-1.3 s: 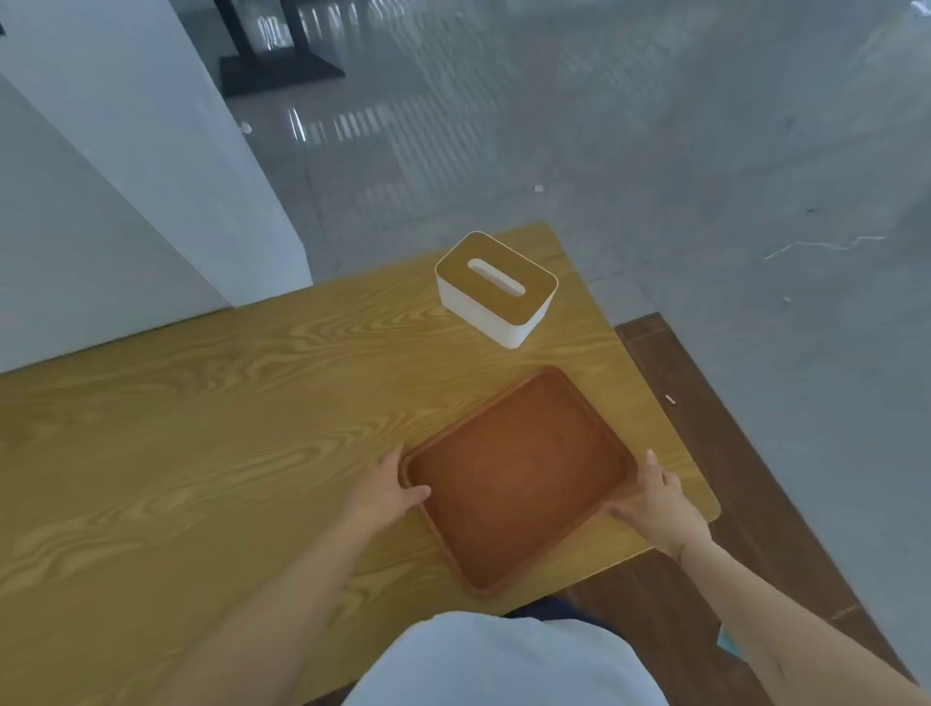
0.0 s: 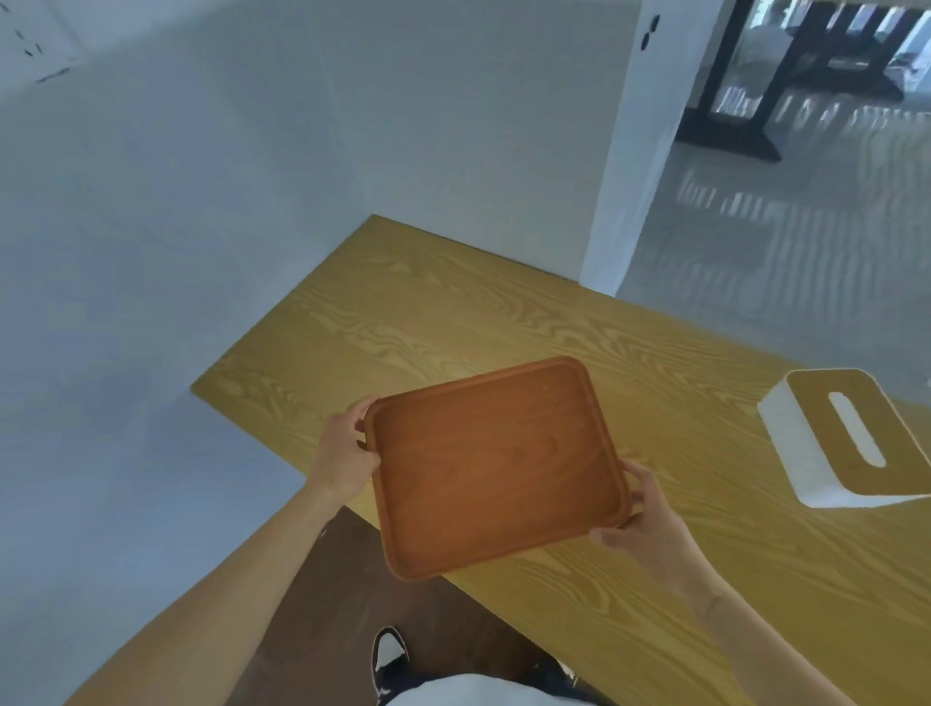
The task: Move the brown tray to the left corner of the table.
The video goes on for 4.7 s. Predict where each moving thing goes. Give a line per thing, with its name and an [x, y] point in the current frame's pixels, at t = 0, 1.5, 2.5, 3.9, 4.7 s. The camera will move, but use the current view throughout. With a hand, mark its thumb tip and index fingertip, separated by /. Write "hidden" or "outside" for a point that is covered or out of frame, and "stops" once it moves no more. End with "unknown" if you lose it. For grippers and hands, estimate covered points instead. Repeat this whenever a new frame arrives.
brown rectangular tray: [498, 466] [441, 404] [499, 368] [509, 334] [519, 325]
left hand: [368, 458]/[373, 397] [339, 344]/[361, 306] [431, 294]/[459, 271] [432, 324]/[433, 283] [441, 315]/[442, 274]
right hand: [585, 532]/[610, 458] [464, 446]/[512, 402] [503, 387]/[556, 373] [520, 359]/[566, 342] [522, 351]/[567, 333]

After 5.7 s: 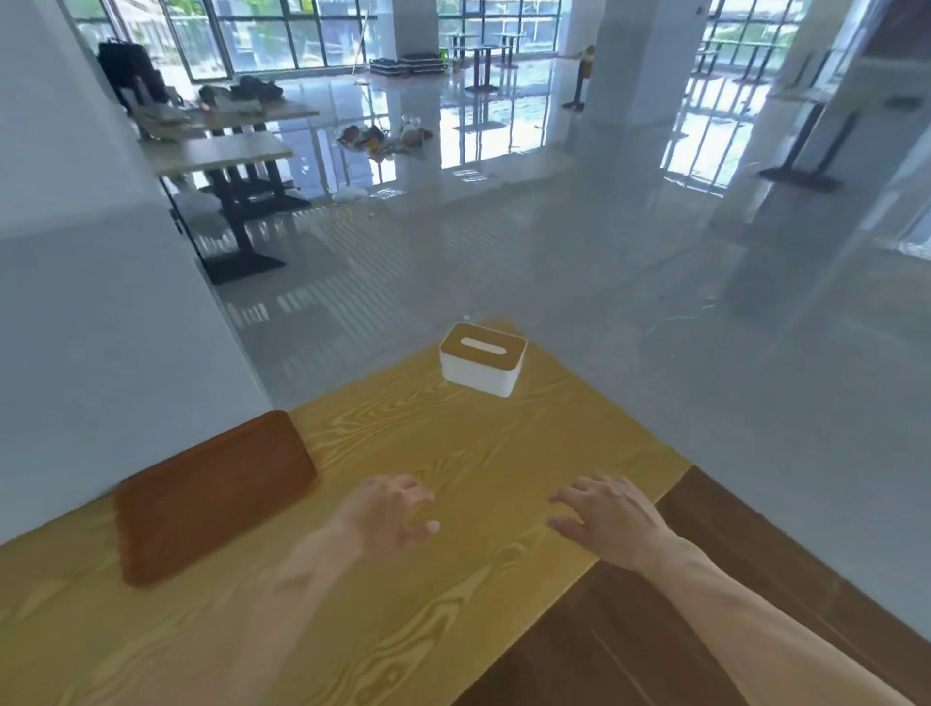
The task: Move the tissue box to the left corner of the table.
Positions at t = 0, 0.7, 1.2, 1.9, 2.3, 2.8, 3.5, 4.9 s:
white tissue box with wooden lid: [483, 357] [483, 357] [483, 357] [480, 367] [485, 373] [465, 383] [408, 507] outside
left hand: [441, 521]/[433, 494] [492, 450]/[484, 436] [460, 390]/[457, 372] [459, 375]/[482, 327] [467, 382]/[482, 332] [460, 402]/[450, 341] [433, 558]/[372, 479] outside
right hand: [547, 515]/[547, 496] [580, 448]/[582, 442] [526, 388]/[529, 374] [488, 379]/[497, 331] [507, 384]/[493, 333] [504, 393]/[463, 334] [470, 505]/[388, 460] outside

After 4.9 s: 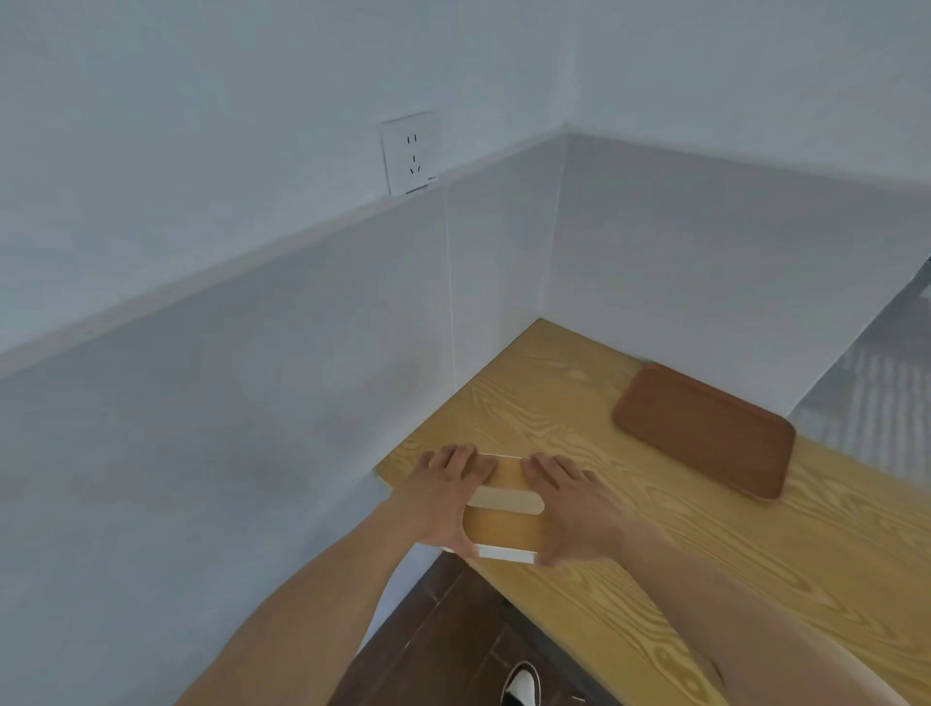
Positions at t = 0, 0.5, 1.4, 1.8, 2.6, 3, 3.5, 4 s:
white tissue box with wooden lid: [505, 507] [555, 428] [536, 376] [533, 369] [533, 362] [540, 339] [553, 317] [559, 307]
left hand: [478, 549]/[492, 457] [523, 460]/[544, 390] [508, 398]/[538, 352] [505, 392]/[536, 347] [510, 413]/[513, 382] [530, 374]/[525, 355] [551, 338]/[542, 325] [561, 325]/[550, 314]
right hand: [536, 554]/[527, 453] [574, 473]/[577, 394] [542, 413]/[562, 360] [538, 405]/[560, 353] [522, 421]/[547, 392] [532, 383]/[554, 365] [546, 355]/[563, 339] [556, 343]/[569, 327]

